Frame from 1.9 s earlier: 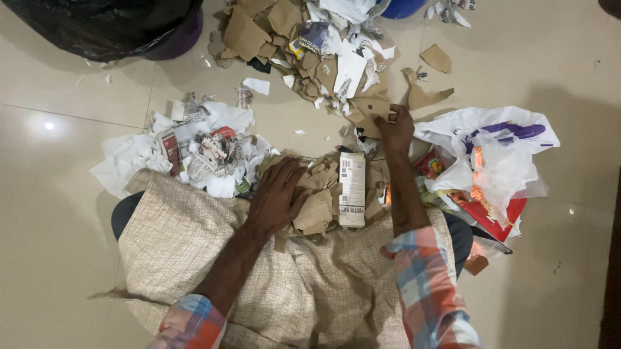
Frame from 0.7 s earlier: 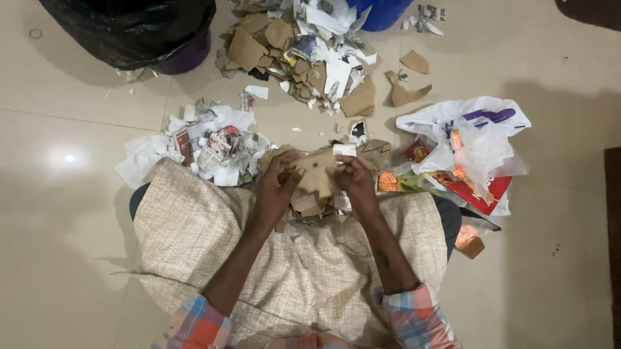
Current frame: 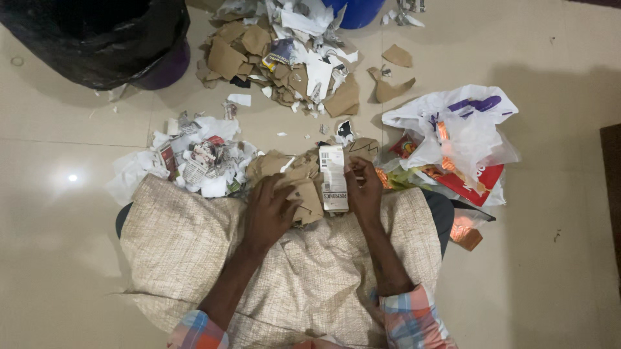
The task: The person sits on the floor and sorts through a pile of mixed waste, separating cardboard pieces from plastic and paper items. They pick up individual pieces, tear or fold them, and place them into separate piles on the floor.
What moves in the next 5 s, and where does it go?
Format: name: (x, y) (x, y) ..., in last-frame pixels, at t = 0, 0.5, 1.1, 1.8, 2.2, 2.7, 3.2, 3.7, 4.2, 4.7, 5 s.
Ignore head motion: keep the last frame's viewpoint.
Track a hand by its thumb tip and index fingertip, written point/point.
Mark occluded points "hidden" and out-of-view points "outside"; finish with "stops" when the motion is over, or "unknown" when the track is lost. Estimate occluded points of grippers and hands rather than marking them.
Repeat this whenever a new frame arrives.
oblong brown cardboard piece: (343, 98) (343, 98) (341, 97) (337, 101) (350, 104) (343, 144) (315, 185) (306, 200) (316, 203) stops
left hand: (299, 204)/(292, 189) (301, 202)/(294, 187) (298, 198)/(288, 179) (295, 196)/(288, 180) (295, 196)/(287, 179) (291, 191)/(284, 170) (298, 184)/(282, 161) (295, 204)/(287, 186) (314, 206)/(310, 188) (310, 204)/(307, 188) (309, 204)/(306, 187)
right hand: (347, 169)/(352, 160) (354, 111)/(364, 98) (339, 108)/(363, 87) (339, 111)/(367, 93) (358, 116)/(361, 115) (353, 154)/(355, 147) (333, 187)/(336, 184) (324, 199)/(326, 188) (345, 176)/(350, 167) (397, 94)/(409, 76) (383, 105)/(411, 77)

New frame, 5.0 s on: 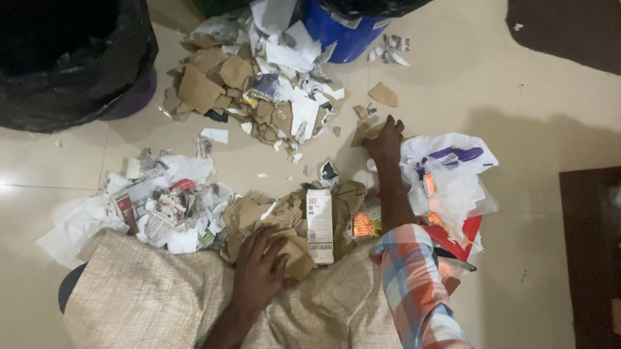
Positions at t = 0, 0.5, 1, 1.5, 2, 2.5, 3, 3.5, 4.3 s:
curved brown cardboard scrap: (366, 129) (347, 147) (340, 142) (306, 220) (292, 260) (291, 256) hidden hidden hidden
left hand: (286, 257)/(284, 239) (286, 259)/(285, 240) (283, 256)/(281, 236) (273, 251)/(269, 233) (281, 259)/(281, 244) (277, 258)/(276, 244) (272, 266)/(270, 253) (273, 269)/(273, 251) (278, 259)/(273, 237)
right hand: (363, 141)/(392, 116) (347, 153)/(365, 125) (362, 145)/(363, 138) (330, 223)/(333, 212) (304, 254)/(304, 242) (314, 183)/(325, 169) (237, 65)/(247, 22) (234, 111)/(232, 67) (322, 212)/(323, 194)

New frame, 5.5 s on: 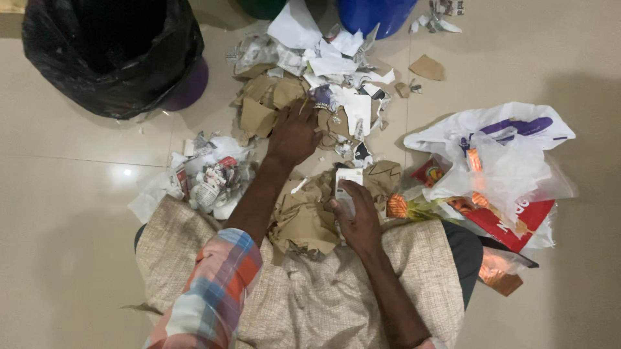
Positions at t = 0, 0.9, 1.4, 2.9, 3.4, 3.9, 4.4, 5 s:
purple printed packaging scrap: (321, 96) (254, 205) (232, 195) (196, 183) stops
square brown cardboard piece: (257, 117) (257, 117) (257, 117) (257, 117) (245, 110) (247, 120) (313, 174) (324, 186)
left hand: (324, 135)/(314, 112) (252, 205)/(245, 188) (231, 198)/(237, 198) (236, 200)/(228, 184) (255, 211)/(256, 202) (254, 207)/(253, 203) (255, 206)/(256, 195) (273, 213)/(270, 199)
right hand: (334, 203)/(343, 183) (347, 188)/(352, 175) (347, 190)/(352, 177) (331, 176)/(334, 160) (255, 127)/(251, 95) (262, 126)/(260, 109) (318, 182)/(322, 177) (327, 193)/(331, 186)

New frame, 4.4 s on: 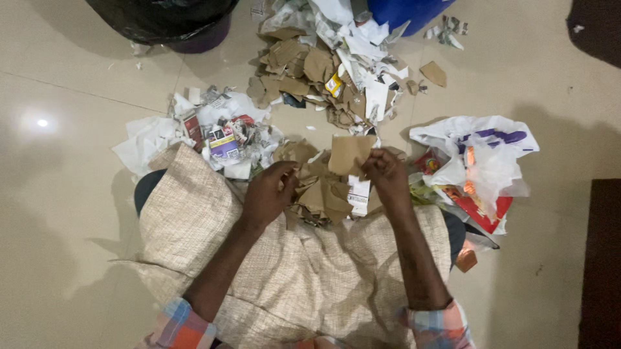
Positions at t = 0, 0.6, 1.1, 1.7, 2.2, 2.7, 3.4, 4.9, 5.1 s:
square brown cardboard piece: (349, 155) (353, 169) (331, 182) (332, 191) (330, 197) stops
brown cardboard piece with black patch: (317, 65) (317, 65) (317, 65) (317, 65) (317, 65) (318, 68) (316, 67) (378, 128) (376, 132)
left hand: (295, 176)/(296, 166) (306, 187)/(303, 173) (307, 190)/(309, 174) (332, 218)/(328, 195) (328, 213)/(323, 192) (313, 198)/(311, 182) (314, 197)/(313, 183) (332, 207)/(313, 157) (331, 207)/(314, 158)
right hand: (361, 162)/(362, 159) (363, 174)/(365, 169) (345, 190)/(348, 185) (357, 168)/(365, 156) (323, 125)/(331, 109) (300, 105)/(303, 81) (318, 98)/(308, 81) (388, 135)/(398, 123) (386, 139)/(395, 127)

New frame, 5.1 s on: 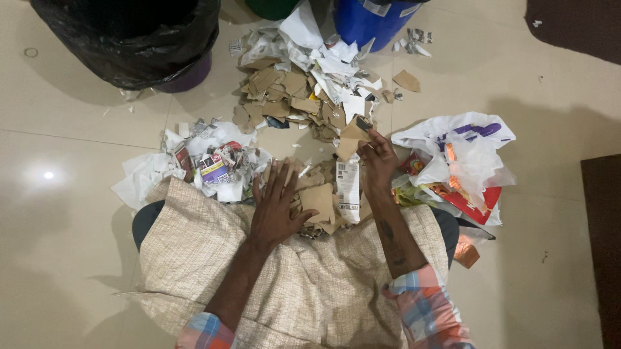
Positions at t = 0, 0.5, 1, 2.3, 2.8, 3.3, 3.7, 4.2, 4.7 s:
small shield-shaped cardboard scrap: (406, 80) (406, 80) (406, 80) (409, 79) (397, 85) (394, 110) (391, 109) (344, 184) (333, 191)
brown cardboard piece with black patch: (353, 138) (333, 165) (314, 183) (310, 208) stops
left hand: (316, 213)/(294, 167) (299, 197)/(290, 168) (307, 213)/(306, 189) (307, 213)/(300, 180) (306, 216)/(298, 182) (306, 213)/(299, 181) (304, 206)/(298, 180) (307, 214)/(303, 186) (305, 217)/(301, 188)
right hand: (363, 143)/(370, 131) (343, 171)/(353, 145) (325, 196)/(323, 173) (397, 99)/(407, 82) (395, 94)/(400, 80) (393, 111)/(402, 102) (394, 119)/(397, 116) (356, 189)/(357, 182) (349, 194)/(346, 189)

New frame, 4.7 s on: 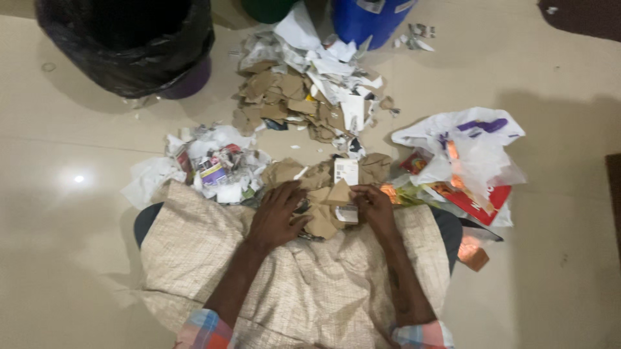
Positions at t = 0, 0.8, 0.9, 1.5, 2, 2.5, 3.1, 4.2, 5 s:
small shield-shaped cardboard scrap: (339, 193) (362, 196) (364, 195) (368, 188) (369, 187) (369, 194) (351, 203) (340, 198) hidden
small brown cardboard strip: (302, 107) (302, 107) (302, 107) (310, 113) (311, 114) (308, 122) (299, 162) hidden hidden
left hand: (310, 219)/(305, 191) (298, 134)/(297, 120) (297, 127)/(298, 115) (298, 119)/(303, 104) (293, 117)/(305, 103) (301, 131)/(301, 115) (291, 176)/(293, 168) (280, 192)/(275, 186) (269, 185)/(268, 177)
right hand: (355, 196)/(353, 191) (359, 184)/(360, 179) (359, 184)/(360, 179) (353, 186)/(356, 182) (354, 184)/(356, 181) (356, 183)/(359, 180) (355, 192)/(356, 184) (359, 194)/(360, 185) (262, 128)/(264, 115)

